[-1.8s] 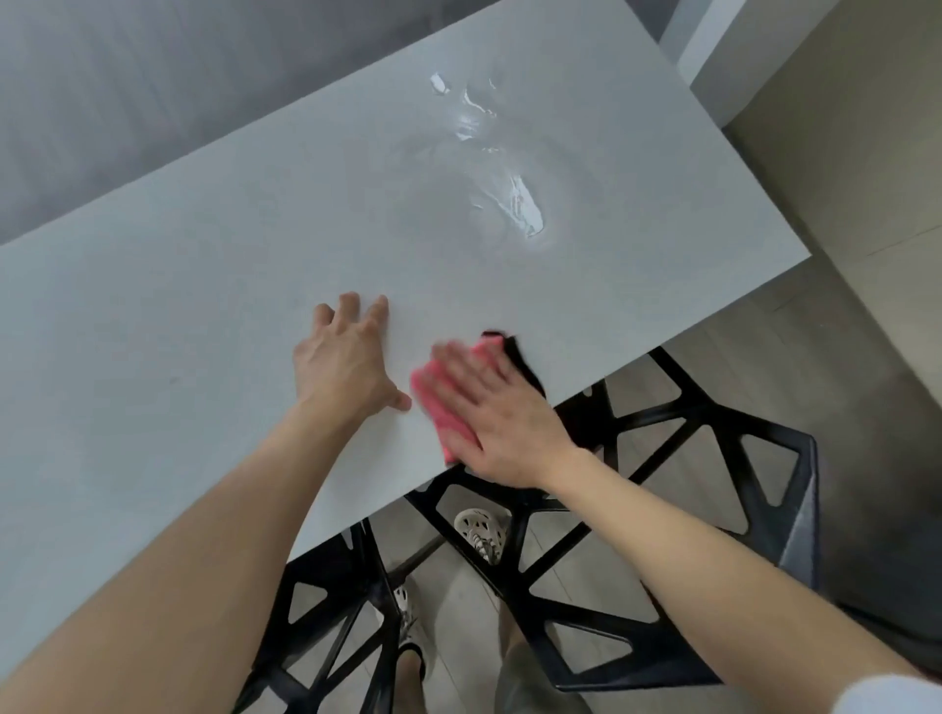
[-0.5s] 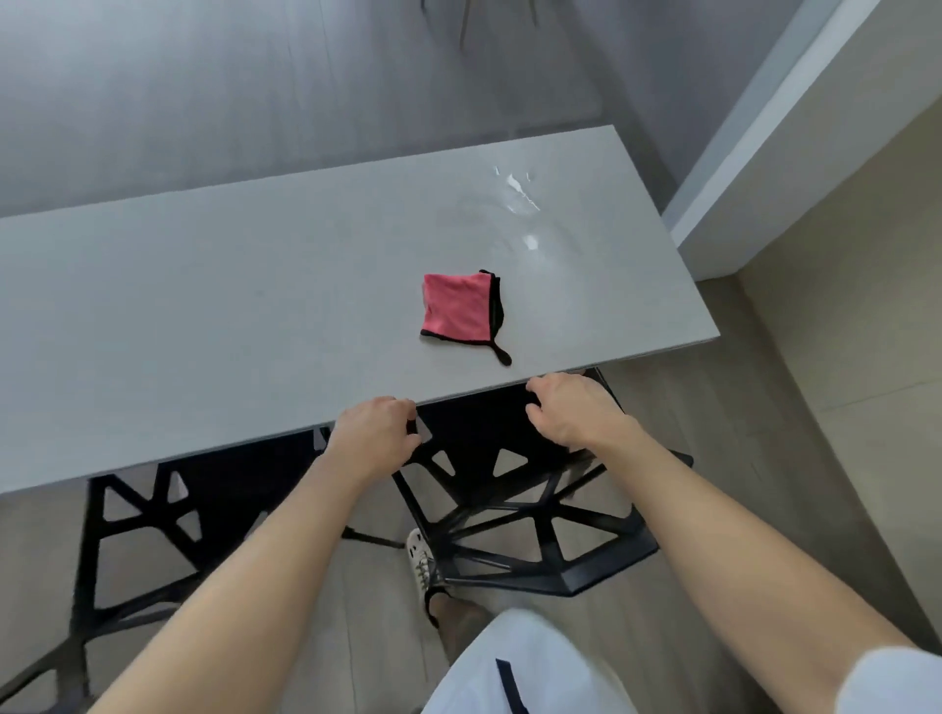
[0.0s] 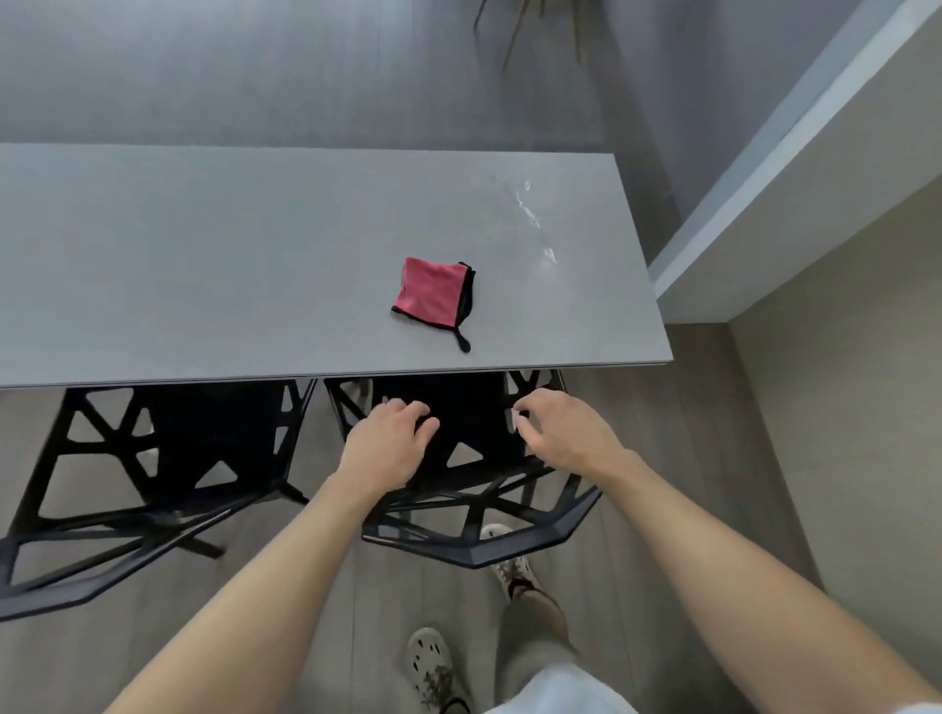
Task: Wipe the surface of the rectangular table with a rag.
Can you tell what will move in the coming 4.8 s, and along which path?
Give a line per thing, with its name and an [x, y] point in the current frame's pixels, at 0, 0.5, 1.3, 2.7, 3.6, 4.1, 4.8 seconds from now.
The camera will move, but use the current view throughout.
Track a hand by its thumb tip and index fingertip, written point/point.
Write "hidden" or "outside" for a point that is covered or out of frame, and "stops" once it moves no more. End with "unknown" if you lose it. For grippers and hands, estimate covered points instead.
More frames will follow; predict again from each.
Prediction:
pink rag with black trim: [434, 293] [429, 296] [494, 270] [545, 251] [530, 186] [511, 204] [522, 310]
left hand: [435, 416]/[426, 404] [464, 286]/[427, 265] [511, 288]/[510, 259] [554, 280]/[568, 249] [544, 208]/[545, 183] [532, 221]/[522, 191] [536, 339]/[547, 301]
right hand: [518, 414]/[515, 404] [560, 286]/[565, 263] [565, 266]/[579, 236] [584, 263]/[586, 236] [589, 260]/[586, 236] [595, 259]/[586, 237] [563, 238]/[562, 239]

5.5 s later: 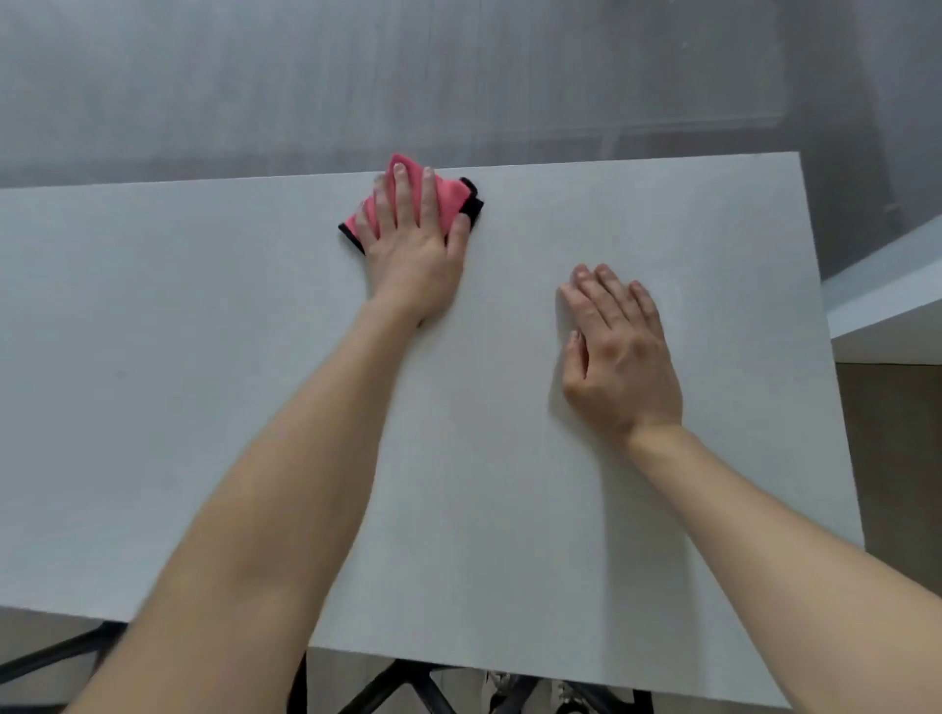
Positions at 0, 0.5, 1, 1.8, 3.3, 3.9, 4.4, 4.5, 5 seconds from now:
pink rag with black trim: [411, 210] [504, 379] [429, 359] [528, 569] [639, 191] [725, 241] [746, 302] [770, 330] [760, 283]
left hand: [464, 220]/[430, 173] [527, 433]/[549, 353] [452, 387]/[473, 334] [552, 616]/[587, 548] [689, 201]/[667, 145] [773, 270]/[763, 207] [729, 401]/[635, 275] [722, 401]/[630, 274] [721, 399]/[634, 268]
right hand: [582, 331]/[574, 278] [587, 339]/[576, 285] [569, 331]/[574, 284] [675, 452]/[673, 411] [812, 290]/[796, 249] [812, 284]/[799, 243] [692, 326]/[696, 246] [721, 356]/[728, 270] [714, 300]/[713, 235]

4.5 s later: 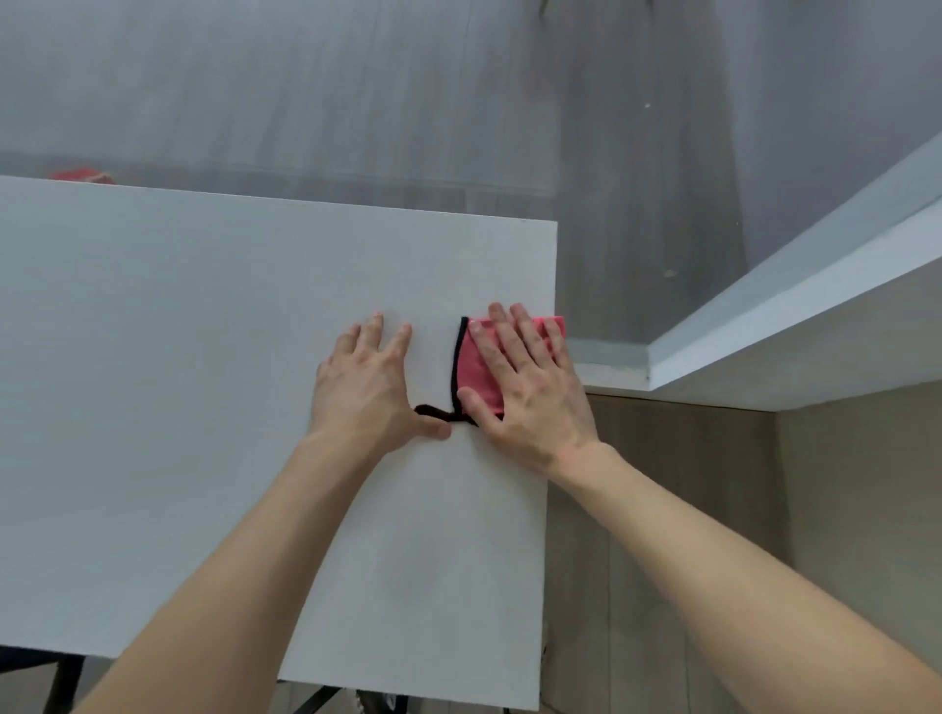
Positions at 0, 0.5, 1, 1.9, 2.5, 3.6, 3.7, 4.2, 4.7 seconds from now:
pink rag with black trim: [508, 368] [511, 327] [534, 306] [462, 442] [237, 610] [487, 299] [468, 251] [477, 355] [532, 373]
left hand: [460, 426]/[402, 309] [462, 425]/[405, 305] [461, 424]/[405, 305] [310, 520]/[310, 524] [111, 661]/[116, 663] [309, 483]/[296, 457] [295, 482]/[297, 457] [303, 505]/[305, 457] [447, 470]/[451, 395]
right hand: [465, 387]/[480, 314] [471, 339]/[478, 282] [496, 319]/[512, 266] [406, 460]/[418, 391] [162, 654]/[182, 567] [454, 328]/[438, 280] [425, 272]/[427, 227] [446, 388]/[440, 321] [518, 365]/[542, 322]

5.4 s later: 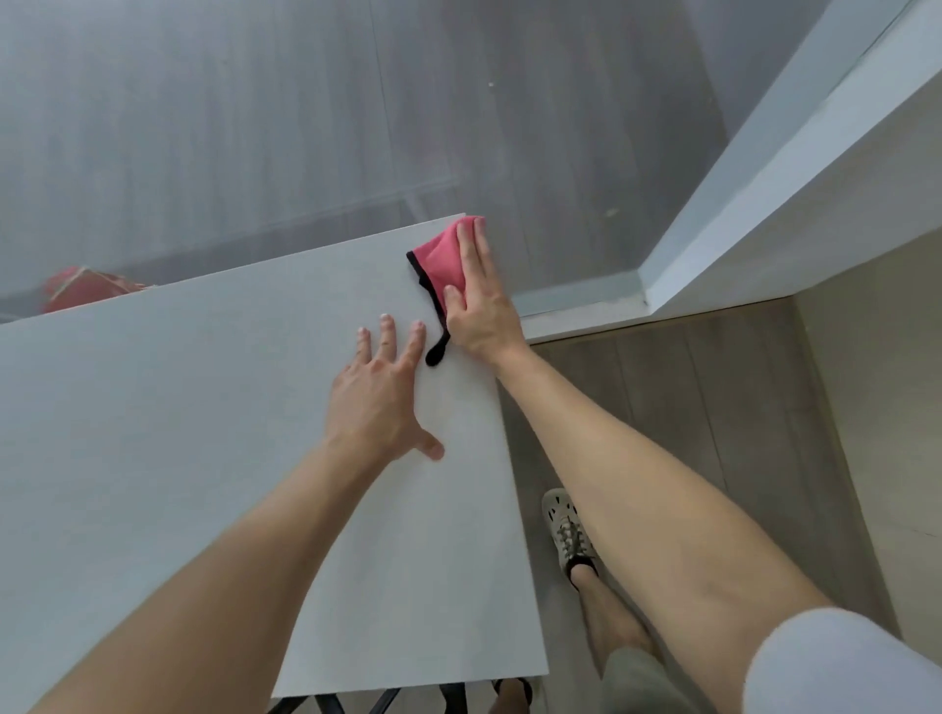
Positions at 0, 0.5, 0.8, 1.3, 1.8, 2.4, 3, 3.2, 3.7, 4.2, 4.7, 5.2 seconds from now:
pink rag with black trim: [449, 265] [448, 257] [466, 361] [477, 420] [488, 473] [496, 538] [506, 595] [471, 391] [481, 453] [527, 636] [556, 502] outside
left hand: [451, 453]/[418, 307] [451, 453]/[419, 307] [451, 454]/[418, 307] [452, 456]/[418, 308] [457, 461]/[420, 318] [469, 546]/[438, 405] [468, 547]/[441, 400] [468, 544]/[443, 400] [471, 547]/[444, 403] [426, 624]/[434, 506] [436, 617]/[438, 501] [435, 627]/[438, 516]
right hand: [455, 286]/[470, 224] [446, 268]/[467, 212] [463, 371]/[482, 308] [478, 432]/[491, 370] [492, 486]/[499, 421] [499, 554]/[514, 489] [507, 611]/[527, 544] [481, 401]/[499, 342] [493, 463]/[507, 401] [539, 658]/[541, 582] [562, 525]/[560, 499] outside

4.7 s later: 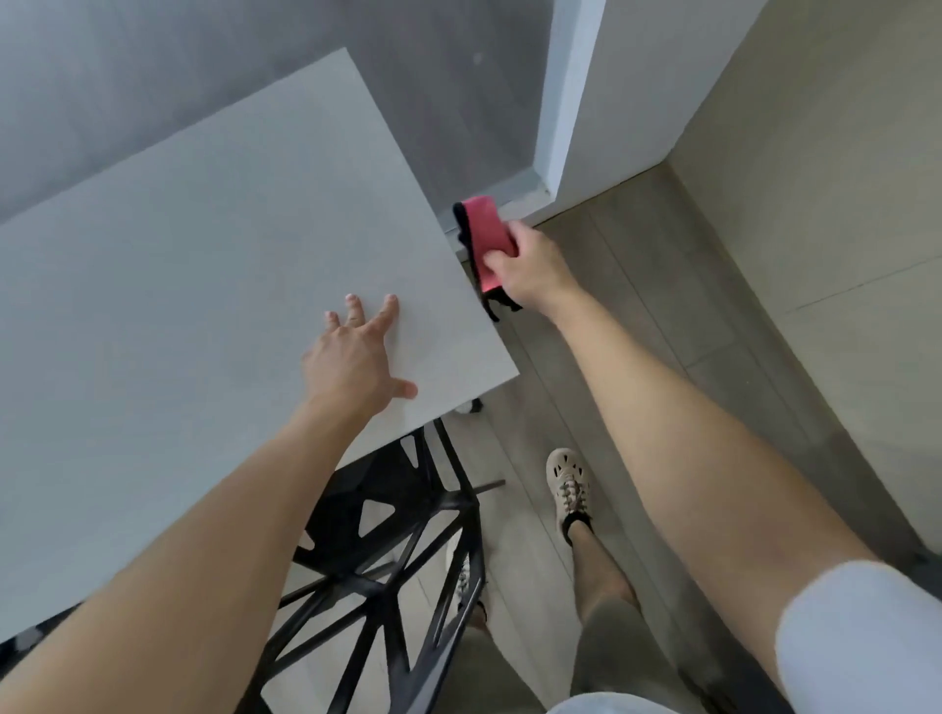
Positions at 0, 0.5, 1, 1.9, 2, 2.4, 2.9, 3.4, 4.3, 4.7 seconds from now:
pink rag with black trim: [487, 247] [537, 446] [478, 649] outside outside [311, 594] [420, 417] [451, 401] [453, 394] [374, 437]
left hand: [418, 389]/[390, 283] [418, 391]/[394, 299] [437, 666]/[440, 640] outside/[193, 708] [136, 710]/[181, 684] [239, 577]/[279, 521] [261, 497]/[374, 396] stops
right hand: [496, 260]/[491, 251] [540, 469]/[546, 463] [522, 640]/[505, 617] outside outside/[314, 687] [325, 615]/[343, 612] [394, 425]/[416, 402] [429, 401]/[469, 389] [451, 391]/[511, 398] [372, 428]/[434, 425]

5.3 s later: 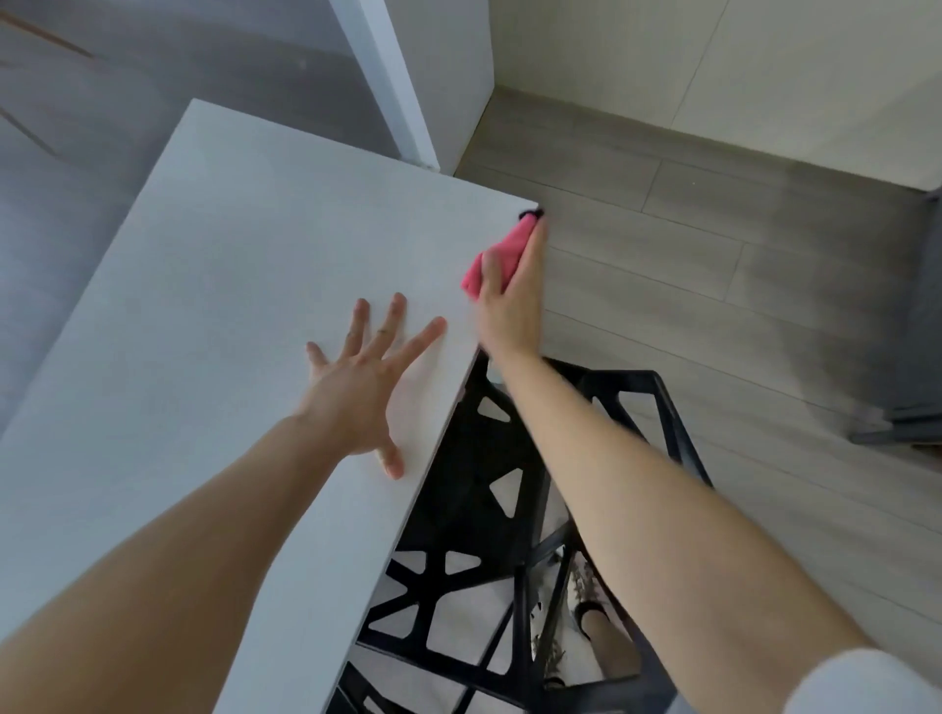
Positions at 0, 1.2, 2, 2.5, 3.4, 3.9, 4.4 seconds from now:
pink rag with black trim: [503, 258] [435, 420] [453, 385] [364, 597] [329, 675] [330, 583] [354, 562]
left hand: [406, 477]/[435, 309] [374, 457]/[388, 415] [358, 450]/[381, 410] [292, 681]/[293, 626] [285, 694]/[295, 630] stops
right hand: [489, 246]/[544, 217] [414, 423]/[474, 382] [427, 377]/[489, 333] [338, 589]/[404, 524] [303, 682]/[362, 613] [303, 640]/[264, 607] [321, 594]/[299, 544]

